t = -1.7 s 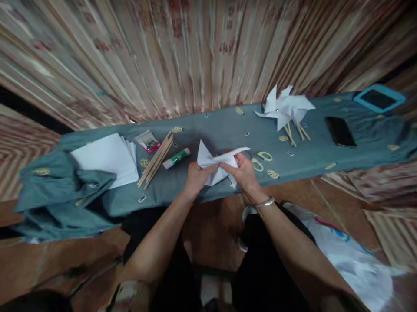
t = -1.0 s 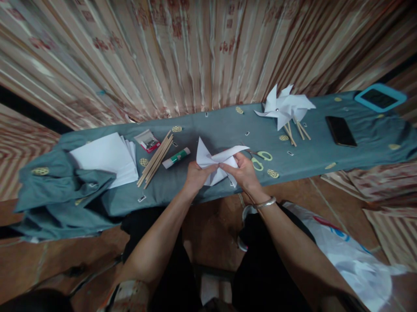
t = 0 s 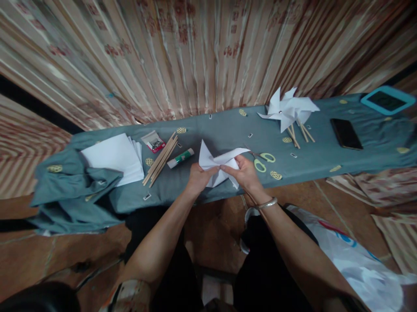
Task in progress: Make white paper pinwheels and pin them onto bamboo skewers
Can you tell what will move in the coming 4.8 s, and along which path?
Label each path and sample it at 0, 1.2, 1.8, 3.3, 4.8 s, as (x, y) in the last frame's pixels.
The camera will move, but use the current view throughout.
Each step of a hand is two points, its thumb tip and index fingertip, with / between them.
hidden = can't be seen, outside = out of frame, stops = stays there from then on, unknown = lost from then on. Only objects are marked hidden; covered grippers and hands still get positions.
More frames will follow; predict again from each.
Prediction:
white paper pinwheel: (220, 165) (219, 165) (220, 164) (219, 165) (248, 186)
left hand: (221, 167)/(218, 164) (166, 172)/(167, 170) (162, 172)/(165, 169) (167, 157)/(168, 158) (217, 185)/(218, 183)
right hand: (219, 166)/(224, 158) (221, 166)/(224, 158) (221, 167)/(225, 158) (220, 166)/(224, 158) (245, 187)/(250, 161)

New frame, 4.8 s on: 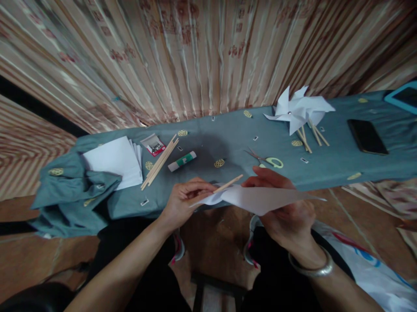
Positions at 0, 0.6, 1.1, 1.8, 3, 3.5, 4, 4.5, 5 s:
white paper pinwheel: (251, 198) (249, 199) (248, 199) (250, 197) (237, 175) (234, 158) (220, 130) (219, 122) (217, 121)
single bamboo skewer: (220, 188) (222, 190) (221, 190) (220, 192) (211, 186) (214, 176) (208, 167) (215, 159) (215, 157)
small metal thumbtack: hidden hidden hidden hidden hidden (235, 158) (220, 130) (219, 122) (217, 121)
left hand: (216, 195)/(217, 192) (217, 198)/(217, 195) (216, 198)/(216, 194) (213, 199)/(215, 196) (205, 189)/(212, 187) (211, 183)/(212, 180) (212, 170)/(210, 164) (217, 162)/(215, 157) (218, 166)/(215, 161)
right hand: (248, 198)/(253, 171) (247, 197)/(249, 171) (243, 198)/(247, 174) (246, 198)/(249, 182) (240, 176)/(244, 162) (250, 159)/(255, 144) (257, 151)/(250, 153) (209, 178)/(209, 178) (222, 165)/(222, 169)

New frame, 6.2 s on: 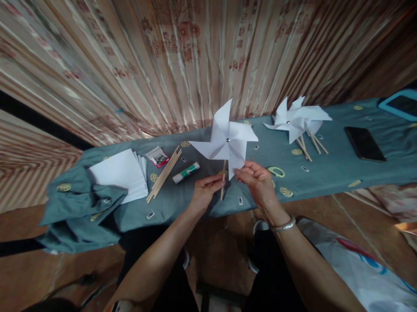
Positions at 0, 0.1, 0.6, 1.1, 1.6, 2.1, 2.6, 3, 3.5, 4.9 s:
white paper pinwheel: (227, 140) (229, 141) (228, 142) (232, 144) (233, 144) (229, 142) (231, 143) (232, 143) (237, 148) (232, 147)
single bamboo skewer: (224, 172) (224, 173) (225, 179) (225, 181) (225, 179) (224, 173) (224, 176) (224, 180) (226, 187) (226, 178)
small metal thumbtack: (227, 140) (229, 141) (228, 142) (232, 144) (233, 144) (229, 142) (231, 143) (232, 143) (237, 148) (232, 147)
left hand: (229, 182)/(225, 176) (229, 182)/(225, 177) (230, 183)/(226, 178) (229, 186)/(226, 180) (229, 185)/(225, 179) (228, 184)/(223, 178) (228, 184)/(225, 177) (229, 185)/(225, 179) (230, 192)/(227, 185) (229, 189)/(225, 182)
right hand: (234, 171)/(237, 166) (232, 172)/(235, 168) (224, 175)/(230, 168) (264, 153)/(267, 151) (253, 159)/(258, 151) (241, 168)/(244, 160) (231, 173)/(234, 168) (233, 171)/(236, 169) (265, 156)/(268, 151) (236, 179)/(241, 172)

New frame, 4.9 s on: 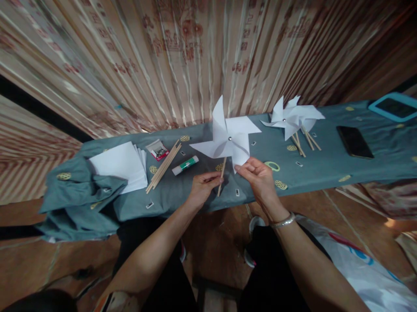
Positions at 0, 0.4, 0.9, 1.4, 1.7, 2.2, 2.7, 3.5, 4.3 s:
right hand: (233, 168)/(238, 163) (227, 169)/(231, 162) (229, 167)/(231, 163) (273, 147)/(274, 144) (264, 150)/(268, 146) (255, 157)/(259, 150) (244, 163)/(248, 156) (228, 169)/(232, 167) (228, 171)/(231, 163)

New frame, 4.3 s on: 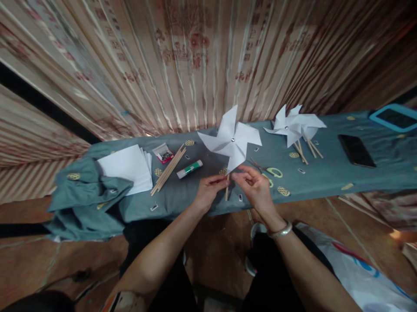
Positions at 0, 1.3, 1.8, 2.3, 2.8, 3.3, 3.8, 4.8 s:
white paper pinwheel: (233, 140) (237, 131) (281, 115) (285, 121) (281, 125) stops
single bamboo skewer: (228, 178) (239, 171) (282, 149) (288, 149) (286, 150) (286, 148) (287, 151) (287, 155)
small metal thumbtack: (233, 140) (237, 131) (281, 113) (283, 119) (278, 123) (277, 123) (278, 124) hidden
left hand: (233, 182)/(229, 177) (238, 176)/(235, 171) (234, 177)/(231, 172) (235, 177)/(231, 173) (234, 177)/(231, 173) (234, 178)/(230, 173) (232, 178)/(229, 174) (209, 187)/(211, 189)
right hand: (233, 175)/(235, 168) (238, 184)/(238, 186) (275, 159)/(278, 163) (286, 157)/(288, 162) (286, 157)/(285, 161) (287, 156)/(288, 160) (291, 157)/(292, 160) (257, 173)/(257, 166)

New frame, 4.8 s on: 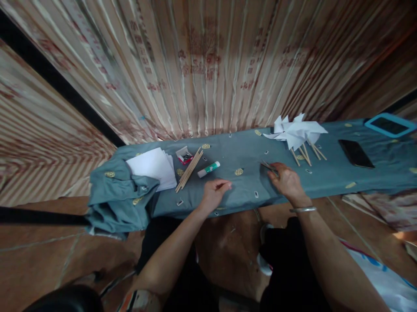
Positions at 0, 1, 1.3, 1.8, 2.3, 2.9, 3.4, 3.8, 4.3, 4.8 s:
bunch of bamboo skewers: (190, 169) (191, 168) (191, 166) (191, 166) (192, 166) (194, 165) stops
left hand: (230, 183)/(232, 185) (189, 180)/(192, 175) (188, 178)/(191, 174) (188, 179)/(192, 174) (187, 179)/(193, 176) (189, 178)/(194, 173) (193, 176)/(196, 170) (194, 176)/(195, 171) (193, 178)/(196, 174) (195, 178)/(197, 174)
right hand: (270, 171)/(269, 166) (268, 173)/(269, 171) (264, 174)/(265, 172) (261, 176)/(262, 173) (260, 178)/(259, 175) (259, 179)/(259, 177) (258, 178)/(257, 176) (261, 175)/(260, 172) (258, 175)/(257, 172) (256, 174)/(256, 172)

